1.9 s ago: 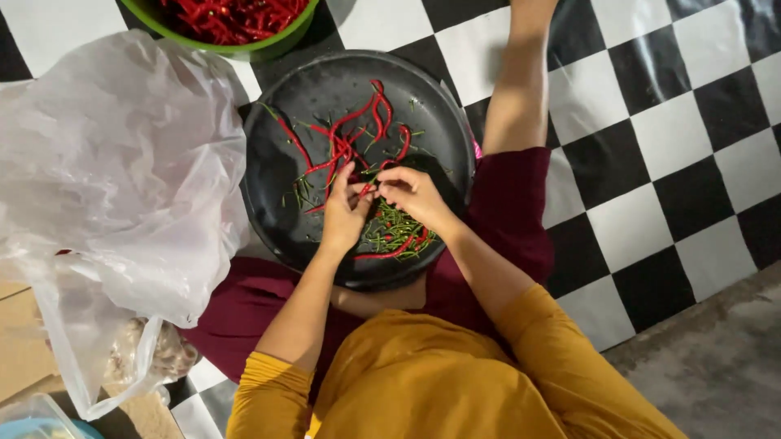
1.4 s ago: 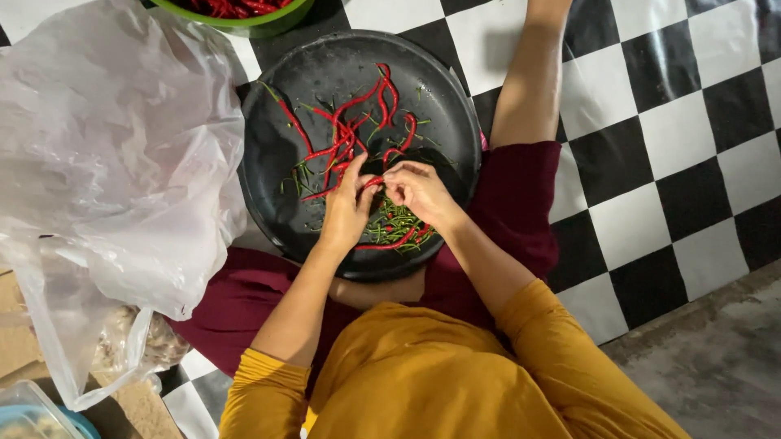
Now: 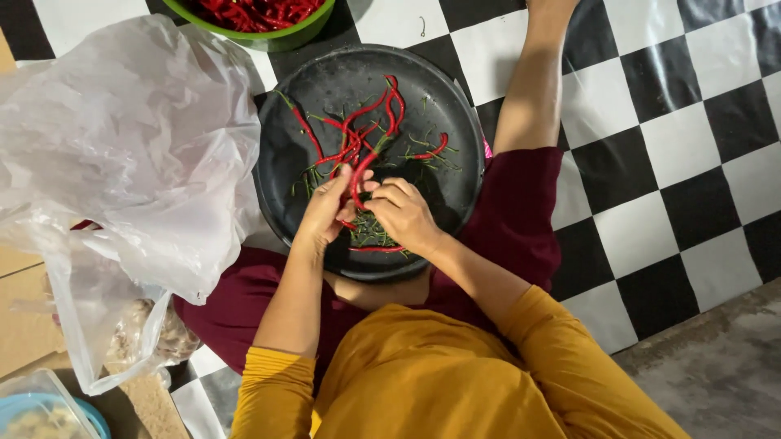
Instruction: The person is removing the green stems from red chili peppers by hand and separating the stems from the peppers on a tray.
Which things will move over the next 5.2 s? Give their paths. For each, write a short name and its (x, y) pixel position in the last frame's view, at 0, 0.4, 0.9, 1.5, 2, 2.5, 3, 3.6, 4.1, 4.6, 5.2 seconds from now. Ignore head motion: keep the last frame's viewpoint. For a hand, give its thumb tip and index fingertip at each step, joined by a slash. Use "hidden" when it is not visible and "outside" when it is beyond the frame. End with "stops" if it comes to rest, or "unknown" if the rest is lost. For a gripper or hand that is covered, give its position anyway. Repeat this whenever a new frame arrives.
bunch of red chilies: (347, 222) (354, 210) (355, 210) (349, 176) (338, 163) (305, 167) (326, 169) (312, 160) (307, 168) (311, 158) (306, 163)
thick red chili: (360, 174) (368, 175) (374, 177) (354, 157) (333, 146) hidden hidden hidden hidden hidden hidden
slender red chili: hidden hidden hidden hidden hidden (339, 117) (343, 170) (318, 160) hidden hidden hidden
slender red chili: hidden hidden hidden hidden hidden hidden (342, 124) (342, 124) (335, 133) (342, 158) (337, 156)
left hand: (347, 157)/(362, 183) (363, 181)/(362, 176) (368, 185)/(369, 177) (346, 161)/(351, 160) (323, 138)/(340, 142) (294, 143)/(310, 144) (330, 148)/(341, 146) (313, 147)/(323, 146) (303, 145)/(313, 154) (319, 146)/(327, 144) (308, 146)/(312, 142)
right hand: (366, 203)/(365, 205) (383, 176)/(385, 168) (390, 170)/(393, 173) (434, 52)/(434, 51) (426, 28)/(424, 33) (343, 131)/(355, 129) (359, 181)/(355, 172) (365, 159)/(365, 141) (345, 108)/(343, 98) (348, 170)/(349, 156) (367, 163)/(365, 155)

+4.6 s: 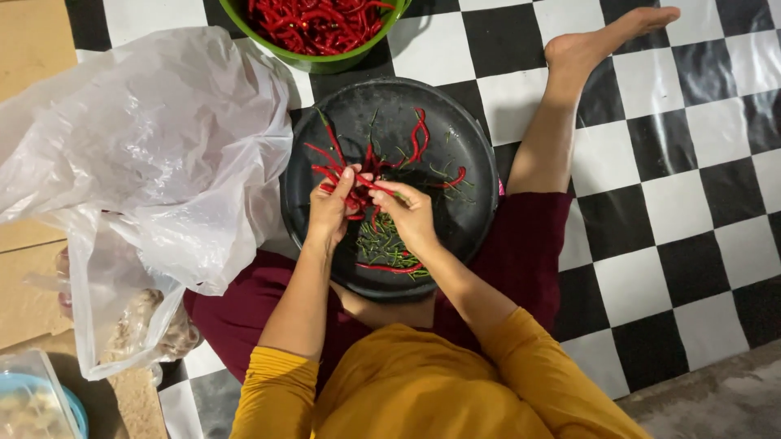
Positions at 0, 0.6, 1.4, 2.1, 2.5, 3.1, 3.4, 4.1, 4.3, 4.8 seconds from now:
bunch of red chilies: (339, 180) (335, 184) (326, 185) (354, 189) (356, 188) (320, 179) (316, 181) (327, 176) (349, 182) (355, 178)
slender red chili: (370, 184) (364, 181) (336, 188) hidden hidden hidden hidden hidden hidden hidden
red chili: (369, 156) (369, 156) (372, 156) (373, 176) (377, 175) (328, 158) (322, 160) hidden hidden hidden
left hand: (349, 170)/(356, 170) (339, 169)/(342, 166) (336, 169)/(339, 173) (372, 187)/(371, 195) (371, 190)/(371, 200) (336, 168)/(335, 172) (334, 169)/(333, 167) (342, 170)/(341, 165) (363, 181)/(360, 192) (366, 184)/(358, 198)
right hand: (374, 195)/(376, 183) (390, 191)/(389, 184) (365, 164)/(379, 159) (382, 174)/(384, 159) (393, 165)/(393, 166) (379, 164)/(379, 157) (376, 159)/(380, 153) (388, 178)/(390, 168) (384, 180)/(385, 172) (399, 170)/(399, 169)

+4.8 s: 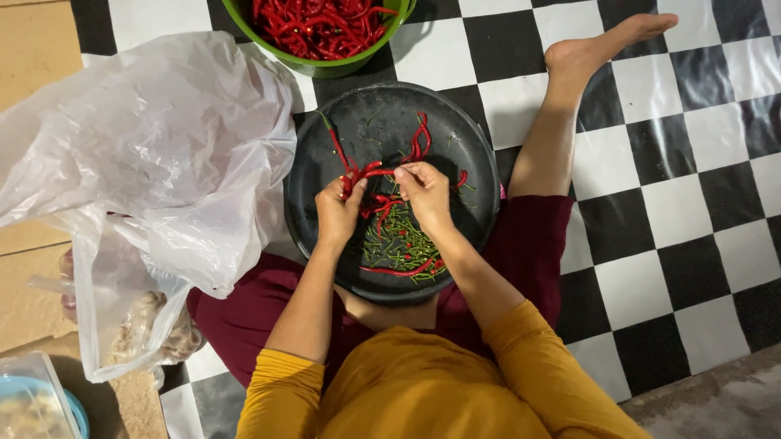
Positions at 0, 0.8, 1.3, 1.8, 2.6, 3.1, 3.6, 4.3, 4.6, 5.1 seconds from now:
bunch of red chilies: (354, 178) outside hidden hidden hidden hidden hidden hidden hidden hidden
straight red chili: (338, 145) (338, 145) (330, 140) (375, 143) (397, 180) hidden hidden hidden hidden hidden
long wavy red chili: hidden (387, 195) (387, 195) (387, 195) (387, 195) (387, 195) (348, 203) (362, 166) (362, 168) (346, 162)
left hand: (365, 184)/(357, 198) (310, 17)/outside (324, 143)/(318, 145) (366, 158)/(364, 154) (380, 195)/(382, 179) (319, 12)/outside (341, 216)/(342, 202) (356, 167)/(359, 164) (347, 165)/(352, 163) (334, 174)/(334, 169)
right hand: (398, 170)/(398, 170) (426, 189)/(422, 189) (407, 204)/(405, 191) (411, 185)/(409, 178) (425, 167)/(422, 174) (411, 192)/(410, 193) (400, 203)/(398, 191) (384, 199)/(384, 186) (385, 198)/(384, 193) (414, 186)/(415, 175)

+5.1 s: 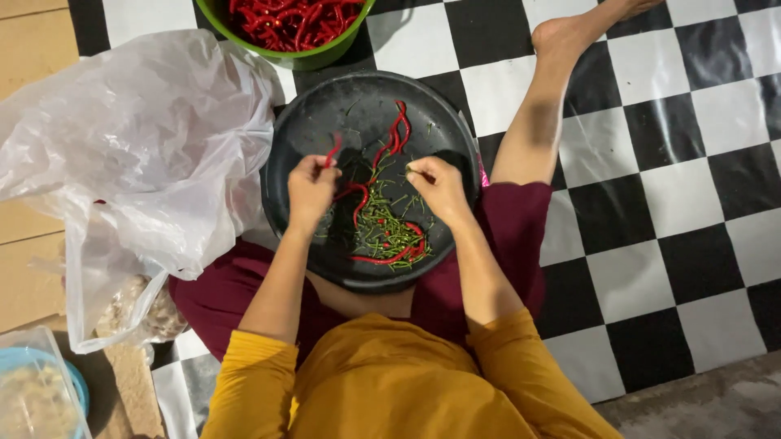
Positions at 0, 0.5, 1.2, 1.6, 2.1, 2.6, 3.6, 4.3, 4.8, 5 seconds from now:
long wavy red chili: (332, 156) (337, 160) (347, 167) (339, 187) (346, 187) outside hidden hidden hidden hidden
long bent red chili: (362, 198) (362, 195) (374, 211) (366, 207) (373, 205) hidden hidden hidden hidden hidden
thin red chili: (379, 155) (379, 155) (379, 155) (379, 155) (379, 155) (379, 155) (381, 136) (347, 105) hidden hidden
left hand: (332, 169)/(332, 164) (349, 194)/(358, 188) (365, 183)/(369, 177) (360, 178)/(365, 177) (369, 182)/(367, 189) (294, 8)/outside (369, 137)/(370, 140) (329, 106)/(337, 115) (414, 129)/(400, 122) (397, 148)/(385, 128)
right hand: (409, 179)/(409, 167) (405, 185)/(402, 176) (399, 179)/(401, 182) (391, 183)/(386, 176) (380, 186)/(386, 187) (405, 180)/(408, 181) (403, 167)/(399, 155) (398, 181)/(400, 175) (402, 203)/(402, 204) (403, 205)/(406, 208)

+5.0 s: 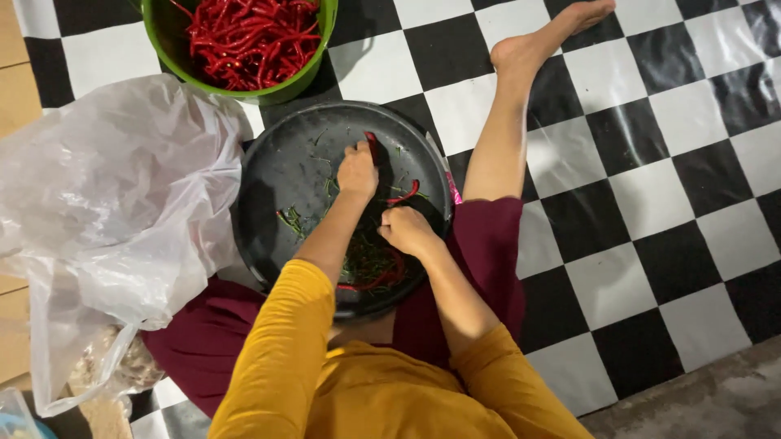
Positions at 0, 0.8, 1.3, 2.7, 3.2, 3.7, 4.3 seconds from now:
pair of wavy red chilies: (371, 145) (359, 216) (363, 203) (323, 195) (244, 55) hidden hidden
short curved red chili: (409, 193) (409, 193) (409, 193) (409, 193) (409, 193) (401, 200) (349, 211)
left hand: (374, 170)/(361, 152) (353, 221)/(358, 209) (359, 220)/(353, 215) (322, 191)/(318, 196) (259, 56)/(230, 53) (345, 215)/(346, 205) (343, 194)/(343, 182)
right hand: (384, 228)/(387, 230) (374, 191)/(373, 189) (372, 200)/(379, 201) (374, 196)/(370, 196) (412, 199)/(405, 193) (406, 186)/(414, 186) (370, 211)/(371, 192)

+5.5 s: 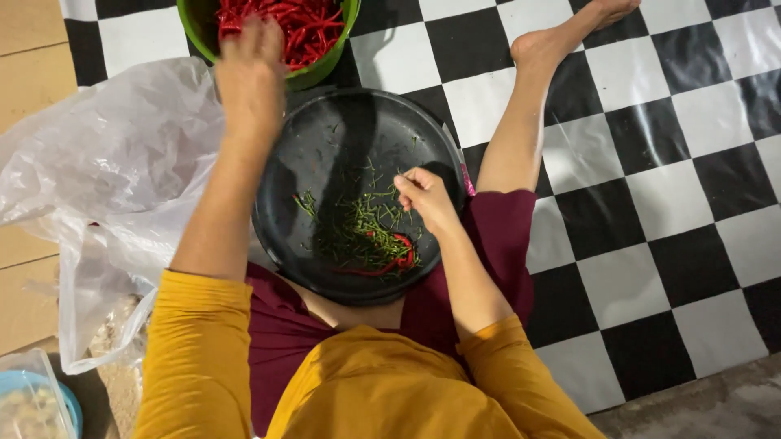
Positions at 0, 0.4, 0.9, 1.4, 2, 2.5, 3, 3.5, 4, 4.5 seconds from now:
long thin red chili: (372, 271) (372, 271) (336, 192) (347, 192) (346, 189) (321, 224) (360, 224) (360, 225) (326, 216) (314, 212)
hooked red chili: (408, 249) (408, 249) (408, 249) (408, 249) (408, 249) (383, 210) (351, 204) (350, 202) (307, 198) (288, 197)
left hand: (276, 66)/(272, 20) (371, 237)/(362, 228) (345, 199)/(340, 193) (352, 198)/(357, 194) (348, 196)/(357, 192) (333, 200)/(338, 200) (364, 215)/(365, 208) (360, 218)/(359, 210) (324, 200)/(328, 203) (310, 200)/(316, 199)
right hand: (398, 180)/(399, 187) (418, 176)/(424, 163) (417, 180)/(422, 170) (379, 184)/(375, 174) (403, 164)/(401, 175) (395, 206)/(398, 200) (368, 201)/(370, 191) (379, 186)/(378, 195) (382, 224)/(389, 213) (384, 193)/(384, 187)

